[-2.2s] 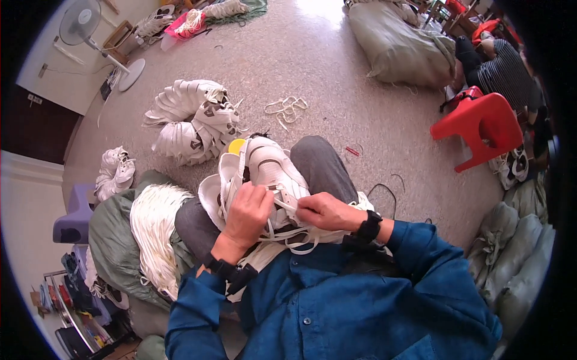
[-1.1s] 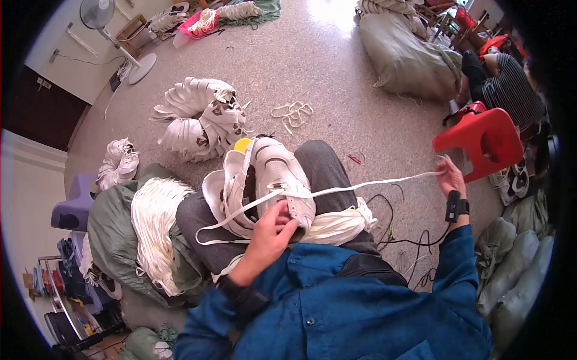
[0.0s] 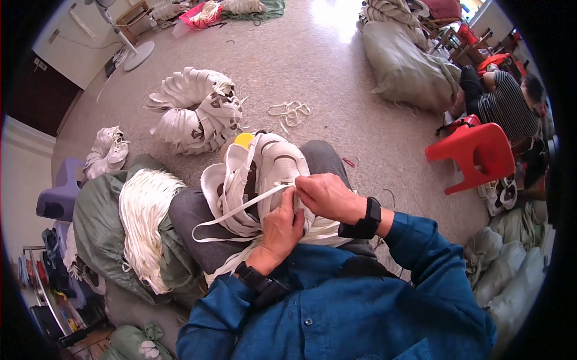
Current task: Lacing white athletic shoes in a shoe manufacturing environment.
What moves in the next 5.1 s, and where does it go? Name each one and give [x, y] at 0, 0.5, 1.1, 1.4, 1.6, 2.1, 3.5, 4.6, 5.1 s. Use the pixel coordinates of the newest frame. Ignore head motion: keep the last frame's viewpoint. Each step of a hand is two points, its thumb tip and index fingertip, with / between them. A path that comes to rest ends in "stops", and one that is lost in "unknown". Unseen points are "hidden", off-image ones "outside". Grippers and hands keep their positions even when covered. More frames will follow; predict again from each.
white flat shoelace: [281, 186] [289, 185] [289, 185] [285, 187] [286, 192] [280, 191] [285, 197] [276, 195] [304, 184]
left hand: [300, 208]/[293, 185] [300, 211]/[294, 188] [294, 196]/[295, 186] [289, 203]/[289, 200] [229, 236]/[225, 239] [265, 213]/[263, 204] [238, 255]/[238, 252] [259, 221]/[264, 207] [258, 220]/[261, 213]
right hand: [302, 194]/[306, 190] [304, 194]/[305, 195] [300, 203]/[306, 190] [300, 202]/[304, 189] [304, 200]/[307, 187] [299, 194]/[301, 188] [305, 210]/[307, 202] [290, 186]/[288, 179] [370, 149]/[364, 150]

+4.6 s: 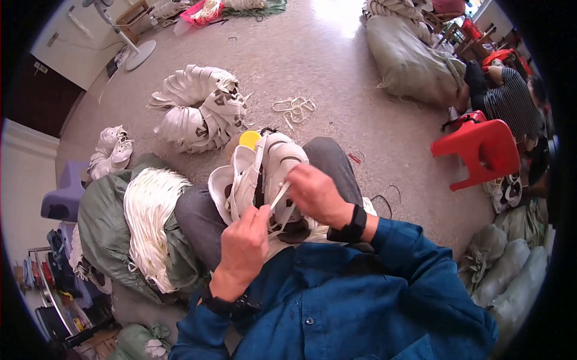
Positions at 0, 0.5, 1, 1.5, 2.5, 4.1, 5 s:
white flat shoelace: [280, 195] [309, 183] [311, 181] [301, 183] [303, 178] [298, 210] [298, 215]
left hand: [264, 222]/[269, 208] [262, 221]/[266, 214] [272, 196]/[273, 194] [272, 187]/[272, 184] [277, 199]/[276, 190] [280, 198]/[277, 190] [255, 217]/[256, 207]
right hand: [295, 185]/[292, 178] [375, 146]/[369, 147] [387, 152]/[383, 150] [302, 208]/[294, 203] [287, 197]/[293, 194] [329, 236]/[339, 241] [354, 217]/[353, 228]

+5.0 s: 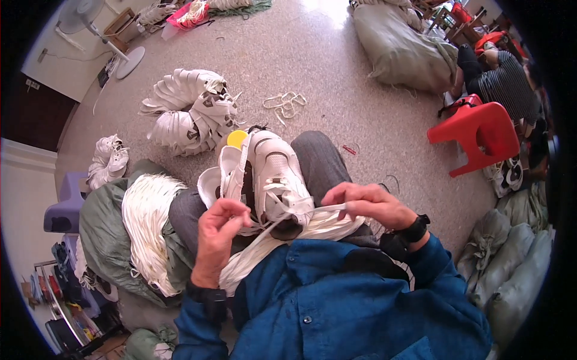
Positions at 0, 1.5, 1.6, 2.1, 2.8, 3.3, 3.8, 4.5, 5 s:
white flat shoelace: [287, 212] [274, 208] [277, 206] [281, 190] [278, 190] [277, 186] [280, 187] [286, 186] [272, 188]
left hand: [244, 217]/[244, 206] [223, 213]/[230, 206] [204, 222]/[209, 217] [180, 235]/[178, 230] [299, 209]/[289, 193] [302, 210]/[289, 189] [291, 202]/[292, 191] [279, 210]/[281, 210] [249, 225]/[246, 218]
right hand: [344, 211]/[345, 223] [339, 232]/[342, 239] [369, 223]/[371, 239] [450, 155]/[447, 164] [306, 195]/[307, 198] [301, 196]/[303, 190] [303, 203]/[314, 196] [304, 206]/[310, 196] [297, 190]/[301, 182]

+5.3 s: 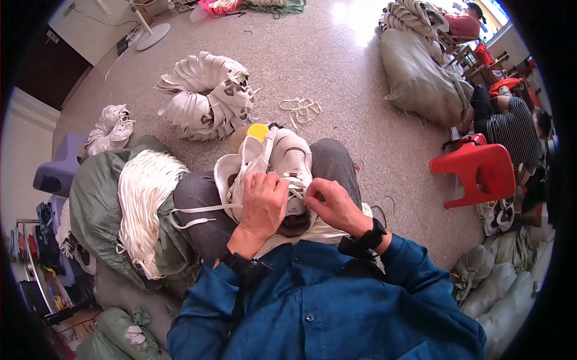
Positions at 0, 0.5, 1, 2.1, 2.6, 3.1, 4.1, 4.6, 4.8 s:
white athletic shoe upper: [291, 177] [293, 176] [292, 176] [293, 175] [291, 179] [290, 179] [302, 169] [297, 171] [297, 168]
white flat shoelace: [294, 184] [292, 186] [292, 186] [296, 185] [292, 187] [289, 188] [299, 175] stops
left hand: [286, 193]/[286, 185] [286, 204]/[287, 196] [281, 209]/[282, 206] [290, 200]/[289, 189] [296, 218]/[291, 214] [287, 229]/[289, 223] [272, 191]/[271, 187] [268, 196]/[265, 195] [277, 199]/[273, 183]
right hand: [307, 203]/[311, 200] [305, 201]/[308, 197] [304, 206]/[309, 198] [307, 201]/[311, 190] [307, 186]/[308, 193] [302, 209]/[304, 198] [316, 198]/[319, 190] stops

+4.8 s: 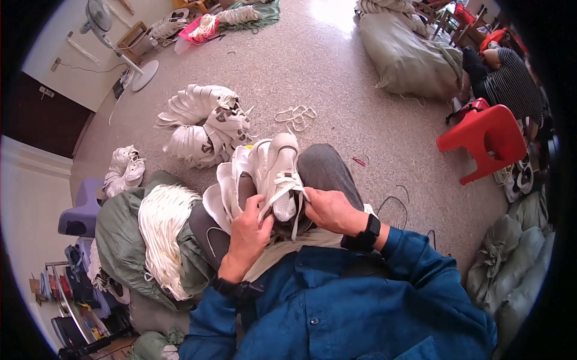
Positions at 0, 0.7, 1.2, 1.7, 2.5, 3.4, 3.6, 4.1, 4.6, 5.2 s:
white athletic shoe upper: [284, 182] [276, 178] [276, 178] [276, 178] [272, 184] [277, 177] [277, 177] [281, 183] stops
white flat shoelace: [288, 184] [272, 196] [301, 180] [292, 178] [288, 173] [296, 171] [292, 171] [320, 187] [285, 185] [282, 185]
left hand: [271, 214]/[265, 200] [253, 214]/[262, 193] [258, 199]/[263, 191] [256, 186]/[257, 183] [265, 184]/[266, 184] [268, 198]/[266, 189] [269, 198]/[267, 194] [270, 192]/[265, 187] [270, 195]/[270, 188] [271, 191]/[266, 181]
right hand: [308, 206]/[310, 198] [277, 195]/[275, 182] [368, 144]/[359, 147] [365, 158]/[362, 150] [290, 207]/[284, 199] [281, 198]/[280, 192] [284, 195]/[287, 190] [404, 189]/[408, 188] [303, 192]/[308, 190] [306, 193]/[316, 193]

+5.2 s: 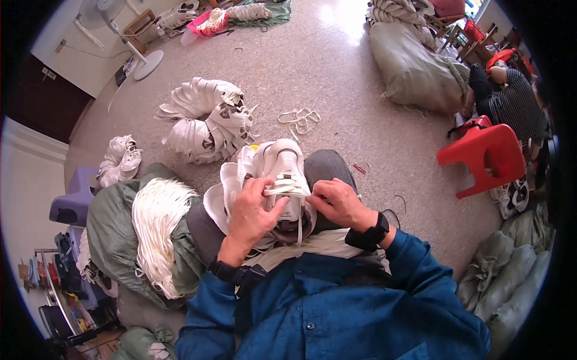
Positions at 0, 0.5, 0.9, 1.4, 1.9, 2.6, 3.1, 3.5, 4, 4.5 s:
white flat shoelace: [287, 189] [290, 191] [303, 183] [304, 179] [292, 197] [304, 185] [297, 186] [298, 187] [301, 190] [296, 193]
left hand: [275, 195]/[270, 184] [275, 202]/[271, 194] [298, 211]/[294, 198] [279, 205]/[284, 194] [270, 219]/[273, 204] [278, 220]/[284, 220] [285, 207]/[290, 195] [284, 207]/[292, 196] [291, 211]/[297, 202] [298, 216]/[299, 201]
right hand: [310, 199]/[320, 200] [322, 209]/[323, 207] [338, 175]/[336, 190] [342, 166]/[341, 174] [314, 183]/[305, 185] [443, 170]/[441, 166] [318, 197]/[314, 196] [311, 202]/[312, 204] [314, 206]/[316, 206] [313, 199]/[310, 193]

